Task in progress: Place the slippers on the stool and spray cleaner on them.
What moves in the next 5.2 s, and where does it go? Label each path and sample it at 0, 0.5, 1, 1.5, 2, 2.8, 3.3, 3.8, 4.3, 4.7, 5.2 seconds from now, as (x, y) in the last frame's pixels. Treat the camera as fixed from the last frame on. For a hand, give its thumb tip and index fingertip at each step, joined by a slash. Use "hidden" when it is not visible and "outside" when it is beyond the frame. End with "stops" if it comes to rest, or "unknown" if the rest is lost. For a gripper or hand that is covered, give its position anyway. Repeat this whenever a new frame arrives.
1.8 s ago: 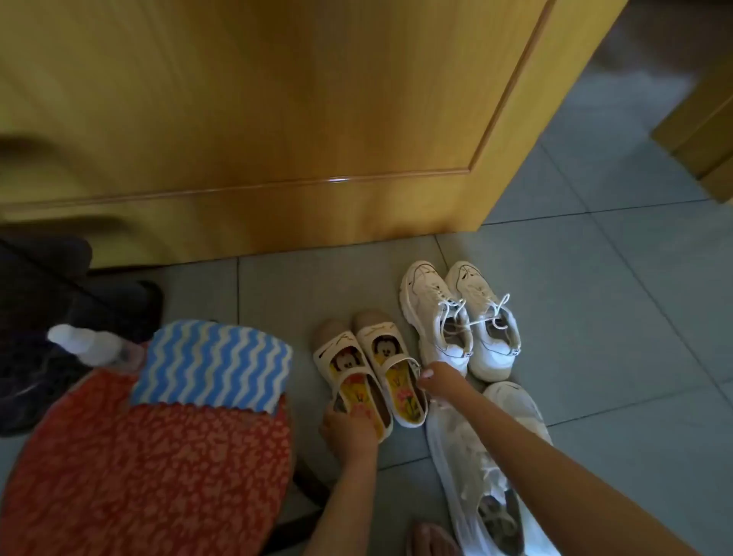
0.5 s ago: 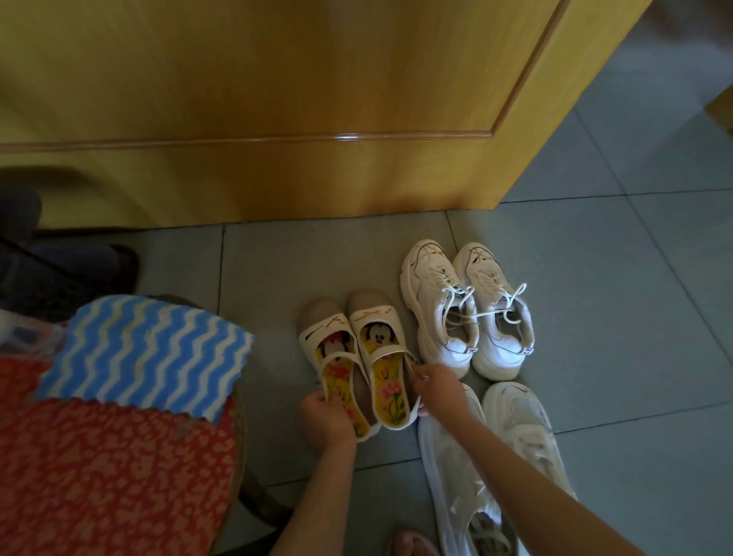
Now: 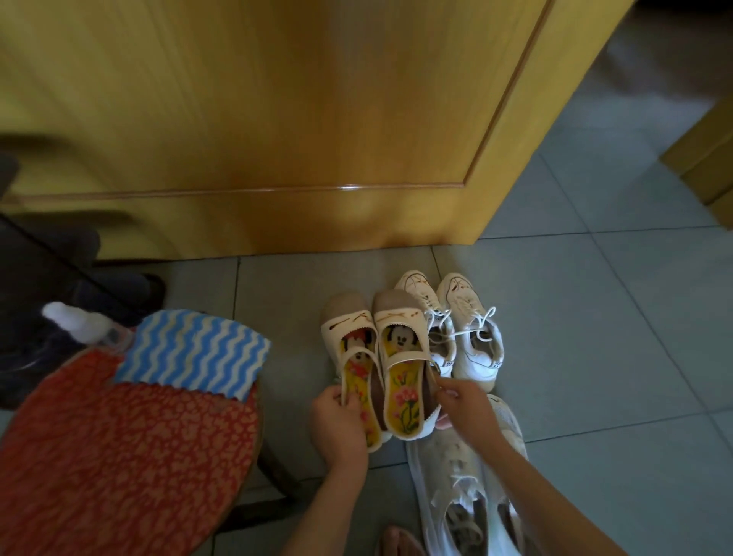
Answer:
cream slipper with Minnie Mouse floral insole: (355, 367) (312, 319) outside outside outside outside stops
cream slipper with Mickey Mouse floral insole: (404, 363) (411, 303) (130, 516) (126, 535) (148, 506) (144, 521) stops
small clear spray bottle with white nozzle: (88, 328) (88, 328) (88, 328) (88, 328) (88, 328) (88, 328) (98, 331) (100, 268) (142, 295) (173, 327) (179, 327)
left hand: (350, 390)/(360, 400) (297, 330)/(299, 329) outside outside outside outside outside outside/(5, 412) (41, 399)/(64, 382) (72, 442)/(91, 414) (78, 453)/(100, 429)
right hand: (438, 387)/(425, 384) (462, 364)/(456, 377) outside outside (198, 552)/outside (170, 419)/(185, 417) (47, 351)/(87, 276) (79, 238)/(96, 222) (122, 259)/(73, 289) (123, 307)/(127, 305) (135, 315)/(109, 272)

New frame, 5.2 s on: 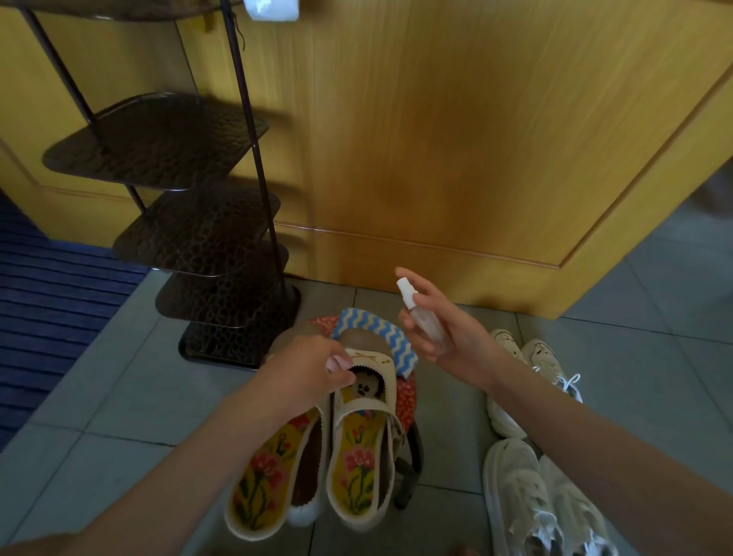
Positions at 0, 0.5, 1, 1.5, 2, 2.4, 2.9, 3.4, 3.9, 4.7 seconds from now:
small clear spray bottle with white nozzle: (421, 312) (402, 334) (398, 336) (380, 341) (379, 342) (377, 335) (408, 342) (396, 339) (319, 326) (283, 335)
left hand: (355, 369)/(354, 362) (344, 366)/(348, 366) (342, 372)/(341, 379) (356, 412)/(355, 399) (354, 410)/(355, 401) (355, 407)/(355, 401) (354, 407)/(354, 401) (354, 407)/(354, 401) (271, 391)/(247, 410) (283, 389)/(270, 412)
right hand: (411, 298)/(392, 273) (388, 339)/(379, 308) (390, 347)/(372, 315) (377, 352)/(360, 327) (374, 353)/(358, 330) (380, 343)/(359, 320) (401, 353)/(389, 329) (393, 348)/(379, 329) (324, 336)/(299, 319) (292, 336)/(265, 321)

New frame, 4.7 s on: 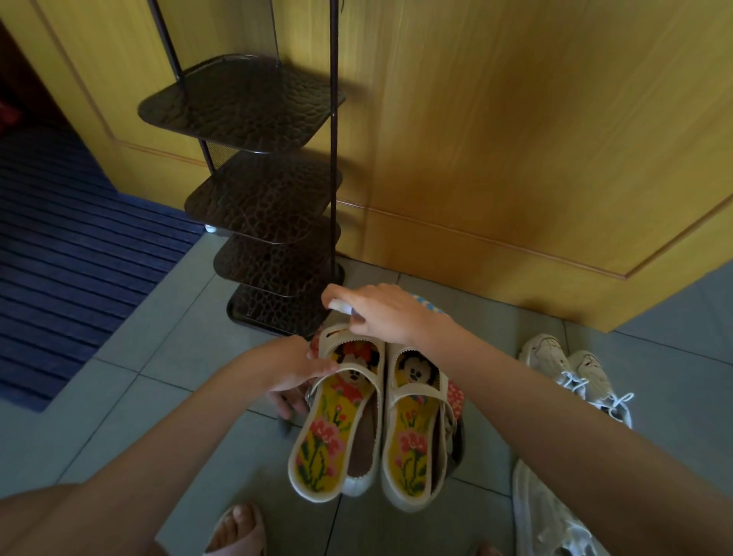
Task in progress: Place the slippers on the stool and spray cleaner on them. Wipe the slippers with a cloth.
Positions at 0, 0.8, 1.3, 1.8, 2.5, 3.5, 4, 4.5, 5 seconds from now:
cream slipper with Minnie Mouse floral insole: (341, 404) (341, 404) (341, 404) (341, 404) (341, 404) (343, 402) (343, 402) (344, 400) (354, 436)
small clear spray bottle with white nozzle: (346, 310) (330, 313) (360, 307) (391, 315) (379, 312) (388, 272) (384, 290) stops
blue and white zigzag cloth: (427, 305) (427, 305) (427, 305) (427, 305) (427, 305) (427, 305) (427, 305) (435, 313) (493, 290)
left hand: (342, 363)/(327, 383) (342, 362)/(326, 380) (342, 361)/(323, 381) (340, 364)/(322, 383) (339, 363)/(323, 383) (345, 382)/(329, 386) (333, 382)/(326, 386) (333, 378)/(319, 382) (427, 391)/(433, 366)
right hand: (352, 313)/(326, 294) (344, 316)/(315, 301) (365, 312)/(342, 294) (395, 323)/(377, 305) (384, 319)/(363, 300) (377, 283)/(375, 268) (371, 305)/(369, 279) (430, 321)/(449, 335) (475, 286)/(486, 283)

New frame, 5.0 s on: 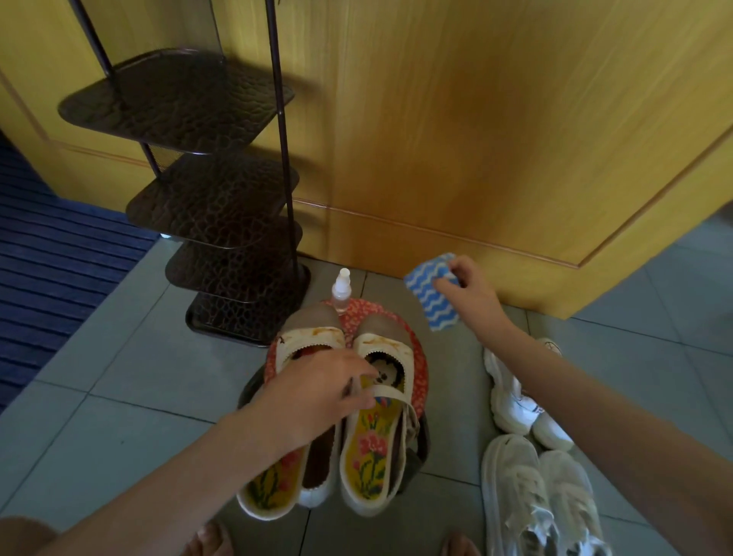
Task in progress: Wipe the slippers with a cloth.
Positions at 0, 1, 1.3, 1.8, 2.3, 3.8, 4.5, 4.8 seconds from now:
blue and white zigzag cloth: (433, 290) (423, 361) (467, 377) (387, 329) (379, 321) (402, 329) (411, 310) (375, 336)
left hand: (382, 393)/(389, 367) (378, 389)/(379, 385) (378, 390)/(376, 391) (379, 390)/(372, 367) (377, 390)/(354, 381) (385, 385)/(377, 389) (385, 386)/(386, 365) (370, 376)/(385, 367)
right hand: (432, 283)/(442, 280) (438, 398)/(414, 361) (474, 357)/(456, 362) (391, 350)/(361, 332) (371, 344)/(349, 335) (424, 335)/(395, 333) (418, 303)/(390, 296) (388, 343)/(373, 353)

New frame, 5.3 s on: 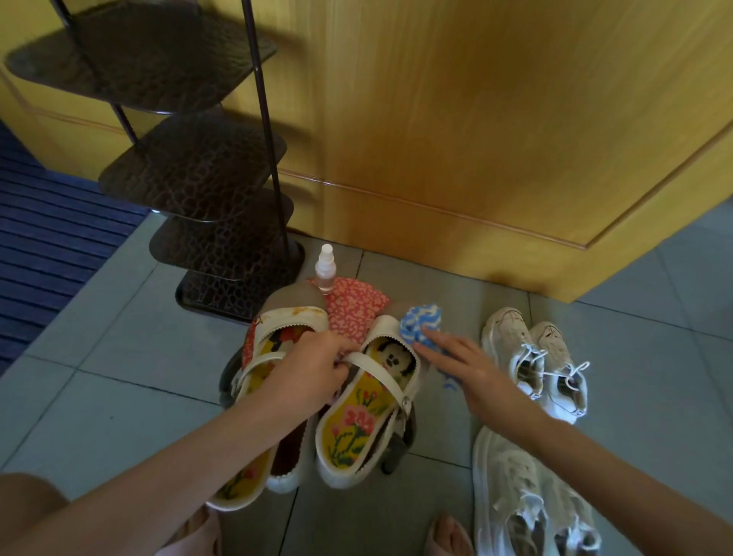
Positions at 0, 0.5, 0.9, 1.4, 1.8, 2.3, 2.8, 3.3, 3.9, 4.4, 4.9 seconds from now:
blue and white zigzag cloth: (424, 329) (457, 342) (415, 327) (413, 408) (450, 340) (405, 429) (392, 453) (342, 538) (356, 510) (360, 543) (387, 544)
left hand: (345, 358)/(365, 351) (344, 360)/(359, 340) (345, 357)/(364, 343) (351, 361)/(362, 337) (347, 361)/(359, 339) (348, 361)/(359, 338) (373, 402)/(371, 386) (365, 412)/(375, 390) (363, 408)/(372, 383) (352, 408)/(360, 379) (360, 403)/(365, 383)
right hand: (455, 377)/(416, 337) (469, 335)/(459, 300) (418, 363)/(417, 319) (408, 432)/(410, 383) (459, 363)/(451, 318) (416, 451)/(422, 393) (396, 474)/(403, 423) (333, 553)/(345, 494) (315, 515)/(360, 451) outside/(373, 499) (397, 551)/(397, 511)

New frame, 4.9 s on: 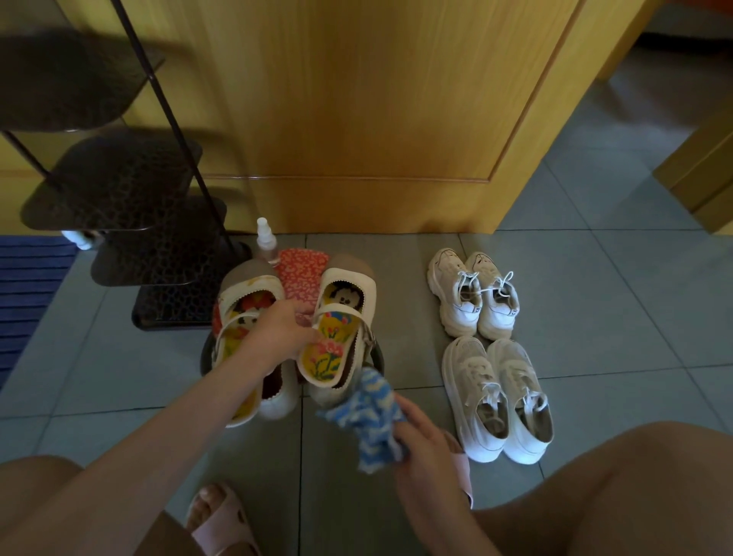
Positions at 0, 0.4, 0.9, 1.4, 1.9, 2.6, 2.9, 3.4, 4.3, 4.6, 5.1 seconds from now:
cream slipper with Mickey Mouse floral insole: (339, 329) (334, 364) (341, 330) (355, 333) (361, 330) (369, 327) (362, 329) (361, 338) (361, 330) (356, 326) (339, 323)
blue and white zigzag cloth: (369, 420) (353, 323) (292, 269) (315, 286) (319, 287) (348, 310) (353, 366) (349, 267) (344, 328) (343, 371) (349, 409)
left hand: (324, 333)/(325, 319) (375, 323)/(372, 276) (282, 251)/(278, 248) (305, 265)/(300, 265) (300, 288)/(289, 271) (339, 313)/(341, 286) (345, 362)/(348, 333) (333, 259)/(346, 243) (329, 329)/(329, 308) (333, 368)/(334, 346) (334, 409)/(327, 383)
right hand: (376, 420)/(371, 397) (367, 328)/(354, 289) (356, 319)/(369, 318) (378, 331)/(367, 321) (385, 329)/(368, 311) (387, 334)/(371, 316) (386, 333)/(366, 312) (384, 331)/(362, 317) (396, 332)/(369, 315) (393, 326)/(370, 311) (377, 313)/(351, 306)

